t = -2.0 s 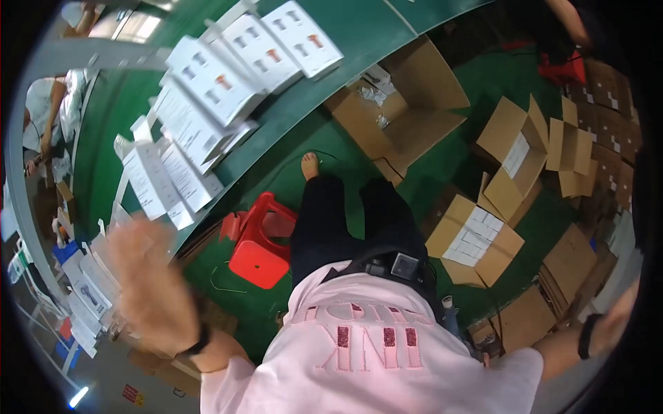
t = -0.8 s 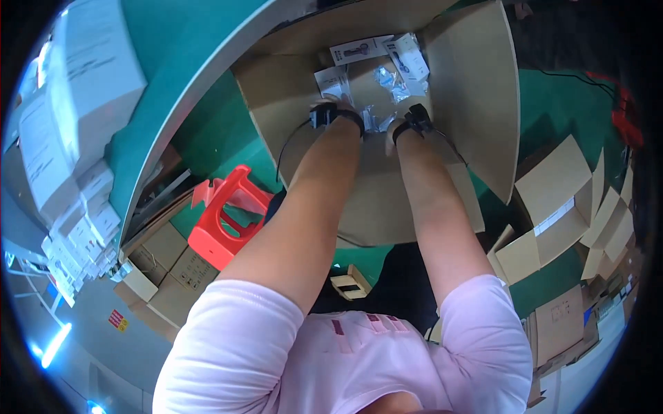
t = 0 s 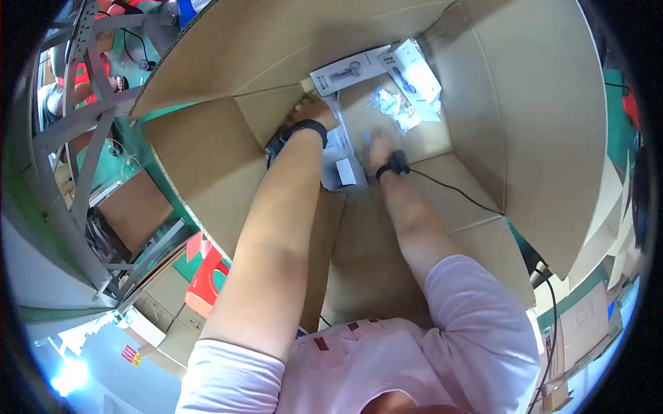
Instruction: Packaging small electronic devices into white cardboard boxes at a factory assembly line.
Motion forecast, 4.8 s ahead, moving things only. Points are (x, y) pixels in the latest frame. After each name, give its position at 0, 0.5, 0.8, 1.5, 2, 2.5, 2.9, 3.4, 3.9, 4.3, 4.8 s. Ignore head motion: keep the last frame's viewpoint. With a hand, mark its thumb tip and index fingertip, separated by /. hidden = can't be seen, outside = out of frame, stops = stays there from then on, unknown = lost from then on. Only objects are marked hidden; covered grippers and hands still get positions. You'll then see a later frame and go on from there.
white product box with printed text: (340, 160) (360, 165) (363, 144) (341, 126) hidden hidden hidden hidden hidden hidden hidden
white box with purple fan picture: (412, 72) (412, 72) (432, 74) (406, 111) hidden hidden hidden hidden hidden hidden hidden
bunch of clear accessory bags: (394, 107) (418, 127) (420, 124) (428, 110) hidden hidden hidden hidden hidden hidden hidden
left hand: (341, 119)/(320, 95) (371, 133)/(329, 103) (370, 128)/(337, 135) (367, 100)/(344, 117) unknown
right hand: (379, 142)/(383, 133) (413, 129)/(411, 116) (392, 85)/(398, 59) (406, 96)/(415, 90) unknown

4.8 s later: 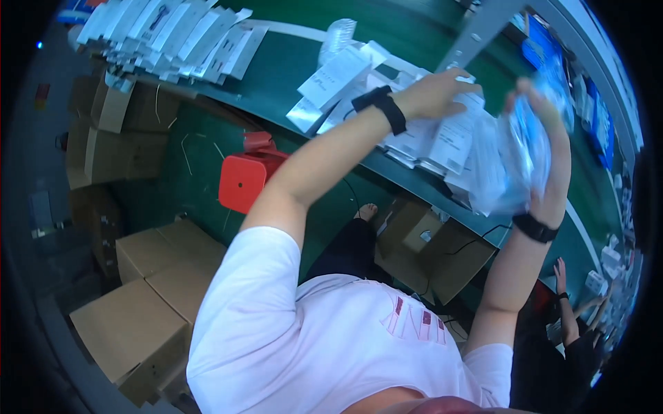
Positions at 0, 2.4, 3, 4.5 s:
white box with fan pictures: (419, 193) (419, 193) (419, 193) (407, 226)
white box with purple fan picture: hidden (394, 218) (383, 203) (371, 221)
small clear bags with blue accessories: hidden (419, 253) (438, 212) (446, 207)
left hand: (452, 107)/(465, 87) (373, 243)/(368, 238) (407, 191)/(404, 188) (395, 213)/(400, 204)
right hand: (527, 88)/(510, 81) (424, 249)/(427, 250) (437, 214)/(441, 212) (440, 205)/(440, 205)

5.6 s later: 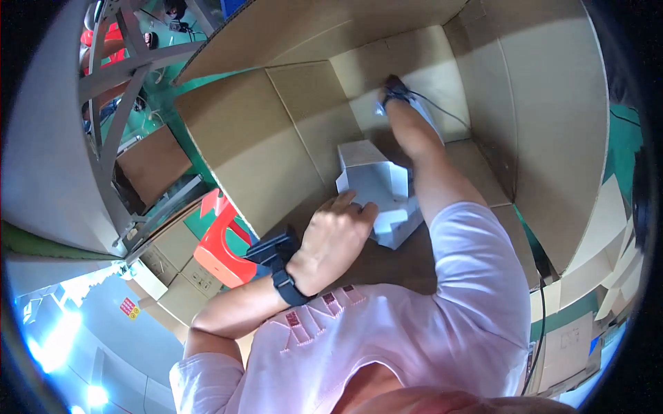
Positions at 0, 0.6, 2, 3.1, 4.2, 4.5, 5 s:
white box with fan pictures: (371, 178) (342, 231) (88, 341) (89, 207) stops
white box with purple fan picture: (402, 223) (408, 260) (78, 351) (72, 232) (60, 237) stops
white box with purple fan picture: (423, 116) (476, 143) hidden (59, 226) (35, 192) stops
small clear bags with blue accessories: hidden hidden hidden (44, 161) hidden (32, 248) (75, 217)
bubble-wrapped light blue fan: hidden hidden hidden hidden (49, 142) (61, 204) (88, 201)
left hand: (381, 227)/(389, 218) (276, 320)/(291, 303) (80, 331)/(70, 322) (73, 153)/(68, 142) (52, 147)/(46, 136) (64, 220)/(68, 201) (93, 221)/(97, 207)
right hand: (410, 57)/(416, 58) (441, 131)/(444, 125) unknown

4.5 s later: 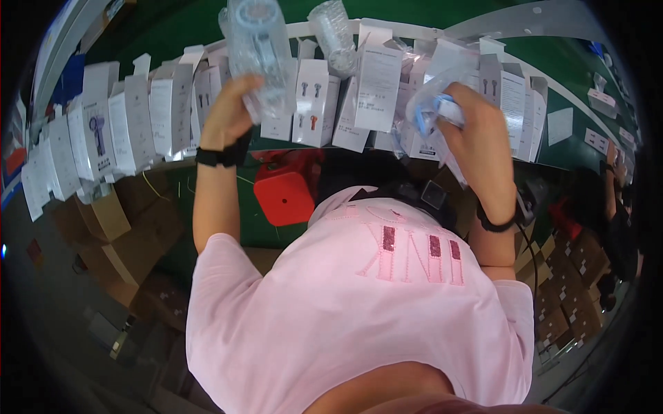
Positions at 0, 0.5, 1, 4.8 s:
small clear bags with blue accessories: (435, 109) (320, 105) (316, 97) (334, 107)
bubble-wrapped light blue fan: (259, 57) (298, 94) (266, 107) (291, 104)
left hand: (259, 82)/(274, 67) (308, 120)/(303, 108) (281, 122)/(282, 105) (312, 392)/(252, 347)
right hand: (443, 115)/(443, 94) (333, 107)/(334, 94) (327, 102)/(328, 66) (560, 57)/(567, 42)

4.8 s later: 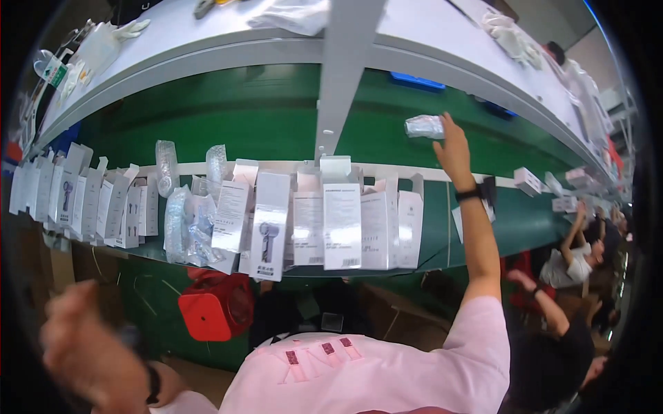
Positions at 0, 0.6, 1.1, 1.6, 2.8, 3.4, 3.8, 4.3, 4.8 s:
bubble-wrapped light blue fan: (426, 127) (467, 183) (370, 282) (319, 238) (310, 285) (264, 286) (276, 319) (183, 291) (161, 323)
white product box with printed text: (231, 214) (231, 214) (231, 214) (231, 214) (231, 199) (218, 239) (228, 314) (190, 327) (174, 331)
left hand: (112, 400)/(74, 316) (404, 278)/(354, 212) (329, 320)/(279, 246) (272, 258)/(326, 245) (251, 215)/(212, 185) (226, 274)/(176, 238) (221, 353)/(222, 281) (191, 346)/(175, 299) (160, 337)/(178, 301)
right hand: (441, 140)/(444, 118) (486, 207)/(489, 173) (437, 295)/(439, 222) (350, 257)/(334, 256) (320, 254)/(314, 224) (259, 298)/(256, 258) (266, 354)/(250, 336) (235, 407)/(155, 275) (160, 323)/(162, 300)

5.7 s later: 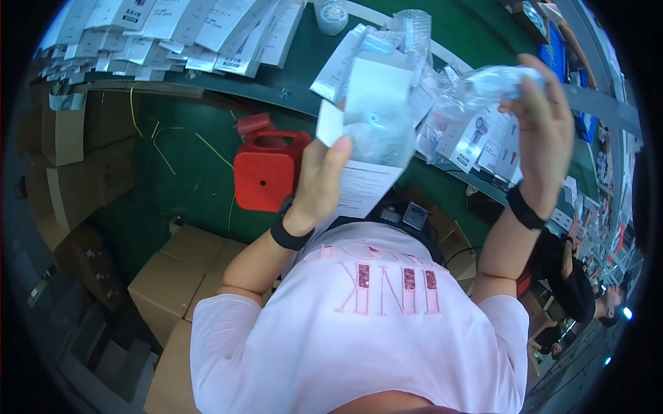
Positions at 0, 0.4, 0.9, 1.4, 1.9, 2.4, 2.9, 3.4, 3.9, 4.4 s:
white product box with open lid: (485, 135) (485, 135) (485, 135) (485, 135) (485, 135) (485, 135) (485, 135) (485, 135) (512, 148) (511, 194)
bubble-wrapped light blue fan: (375, 140) (396, 148) (426, 161) (462, 179) hidden hidden hidden hidden hidden hidden
white product box with printed text: (368, 155) (432, 206) (433, 213) (452, 200) (445, 216) (451, 228) (562, 215) (542, 186) (582, 195) hidden
small clear bag with cable: (492, 85) (457, 192) (450, 198) (443, 203) hidden hidden hidden hidden hidden hidden
left hand: (343, 141)/(355, 117) (433, 169)/(433, 139) (450, 190)/(448, 151) (439, 220)/(422, 125) (433, 228)/(447, 190) (449, 217)/(462, 180) (480, 154)/(476, 134) (511, 185)/(508, 145) (513, 198)/(524, 152) (519, 215)/(529, 184)
right hand: (513, 84)/(509, 60) (473, 164)/(483, 155) (463, 227)/(466, 222) (521, 222)/(531, 177) (484, 212)/(494, 163) (471, 235)/(471, 205) (570, 234)/(567, 229) (548, 175)/(553, 182) (549, 190)/(555, 181) (536, 245)/(547, 248)

